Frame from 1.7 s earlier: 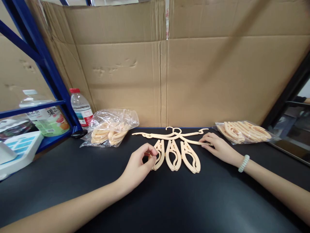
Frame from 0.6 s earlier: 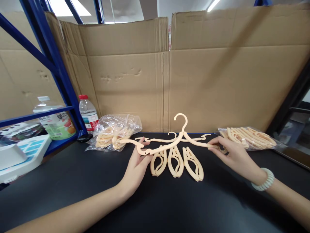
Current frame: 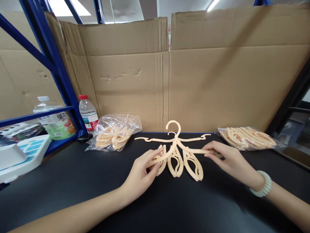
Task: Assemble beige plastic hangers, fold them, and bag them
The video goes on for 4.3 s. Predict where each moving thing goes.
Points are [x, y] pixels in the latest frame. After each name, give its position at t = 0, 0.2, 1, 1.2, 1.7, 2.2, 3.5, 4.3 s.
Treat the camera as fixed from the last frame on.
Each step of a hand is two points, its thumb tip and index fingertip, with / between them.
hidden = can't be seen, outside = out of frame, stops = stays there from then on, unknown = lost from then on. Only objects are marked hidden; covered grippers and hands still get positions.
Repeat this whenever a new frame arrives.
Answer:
beige folding plastic hanger: [176, 142] [175, 142] [175, 142] [175, 142] [175, 144] [181, 156] [183, 182] [185, 178]
left hand: [160, 163]/[165, 149] [161, 161]/[164, 151] [161, 160]/[163, 155] [161, 159]/[162, 155] [161, 158]/[158, 150] [159, 155]/[149, 142] [173, 170]/[167, 168] [175, 175]/[177, 175]
right hand: [207, 153]/[204, 153] [209, 151]/[203, 147] [211, 151]/[203, 147] [210, 149]/[203, 142] [206, 151]/[202, 144] [210, 149]/[205, 144] [198, 193]/[180, 174] [201, 197]/[190, 183]

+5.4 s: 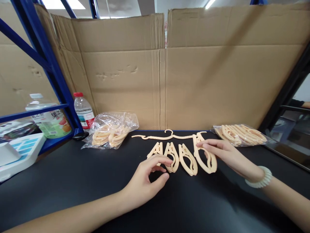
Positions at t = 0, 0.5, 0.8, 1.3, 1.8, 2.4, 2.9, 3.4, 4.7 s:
beige folding plastic hanger: [205, 154] [208, 159] [206, 161] [203, 161] [200, 157] [196, 151] [196, 155] stops
folded beige plastic hanger: [171, 157] [171, 157] [171, 157] [171, 157] [168, 156] [167, 152] stops
folded beige plastic hanger: [188, 159] [188, 159] [188, 159] [188, 159] [184, 156] [181, 153] stops
left hand: [167, 174]/[173, 165] [167, 180]/[177, 173] [169, 192]/[184, 185] [170, 195]/[180, 177] [174, 198]/[177, 167] [171, 189]/[173, 162] [169, 196]/[183, 186] [169, 189]/[175, 196] [174, 191]/[176, 188]
right hand: [202, 145]/[196, 147] [200, 154]/[202, 155] [199, 158]/[198, 153] [196, 162]/[193, 145] unknown

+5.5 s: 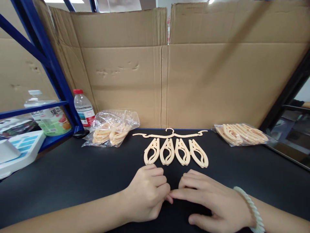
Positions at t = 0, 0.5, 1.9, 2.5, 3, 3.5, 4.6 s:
beige folding plastic hanger: [172, 135] [172, 135] [185, 125] [192, 122] [183, 127] [175, 142] [177, 143]
left hand: [171, 190]/[163, 199] [164, 184]/[170, 194] [170, 183]/[176, 189] [156, 154]/[157, 150] [145, 145]/[140, 138] [163, 167]/[167, 153] [161, 156]/[161, 154]
right hand: [193, 224]/[171, 203] [203, 146]/[205, 148] [203, 135]/[204, 138] [217, 131]/[216, 133] [217, 138]/[216, 142] [208, 143]/[204, 143] [208, 138]/[203, 136]

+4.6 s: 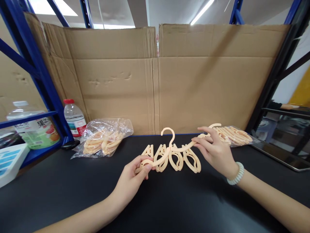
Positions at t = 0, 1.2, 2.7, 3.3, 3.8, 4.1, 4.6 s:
beige folding plastic hanger: [170, 150] [173, 174] [168, 175] [205, 151] [207, 156] stops
left hand: [154, 163]/[154, 161] [152, 162]/[146, 156] [161, 175]/[163, 168] [161, 180]/[164, 172] [160, 178]/[163, 171] [157, 180]/[164, 173] [165, 194]/[167, 168]
right hand: [198, 142]/[194, 141] [191, 150]/[187, 145] [181, 189]/[169, 176] [198, 145]/[199, 149] [204, 157]/[203, 155] [204, 159]/[202, 154] [185, 189]/[178, 162]

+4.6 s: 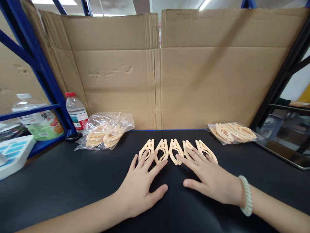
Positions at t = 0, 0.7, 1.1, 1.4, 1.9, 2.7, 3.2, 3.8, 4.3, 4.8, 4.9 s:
beige folding plastic hanger: [191, 151] [185, 147] [180, 136] stops
beige folding plastic hanger: [206, 152] [201, 147] [193, 137] [192, 137] stops
folded beige plastic hanger: [146, 151] [144, 146] [145, 136] stops
folded beige plastic hanger: [161, 151] [158, 145] [157, 136] stops
folded beige plastic hanger: [176, 151] [172, 146] [169, 136] stops
left hand: [164, 186]/[167, 162] [166, 174]/[163, 151] [165, 153]/[162, 138] [165, 154]/[162, 138] [159, 168]/[164, 150] [159, 173]/[167, 164] [159, 173]/[167, 165] [159, 174]/[167, 165] [141, 150]/[146, 143] [118, 133]/[120, 132] [119, 132]/[121, 132]
right hand: [184, 182]/[178, 157] [176, 173]/[171, 151] [169, 153]/[168, 139] [169, 152]/[168, 138] [175, 163]/[168, 148] [179, 170]/[171, 156] unknown

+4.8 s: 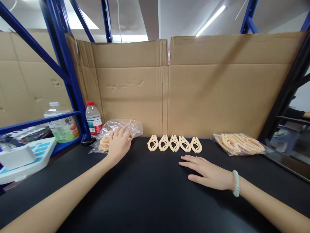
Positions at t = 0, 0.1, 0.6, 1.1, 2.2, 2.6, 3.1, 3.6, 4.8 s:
empty clear plastic bag: [124, 127] [125, 128] [167, 152] [175, 171] [185, 182] [187, 183] [187, 196] [187, 197] [182, 178]
left hand: [129, 138]/[131, 138] [130, 137]/[132, 138] [159, 168]/[164, 170] [148, 181]/[169, 171] [163, 178]/[170, 179] [166, 180]/[172, 183] [154, 147]/[156, 147] [162, 155]/[158, 149] [157, 151]/[152, 148]
right hand: [189, 177]/[180, 164] [190, 177]/[180, 164] [192, 159]/[189, 140] [192, 163]/[183, 150] [192, 148]/[187, 155] [193, 149]/[195, 156] [190, 152]/[191, 158] [190, 153]/[192, 161] [193, 148]/[190, 152]

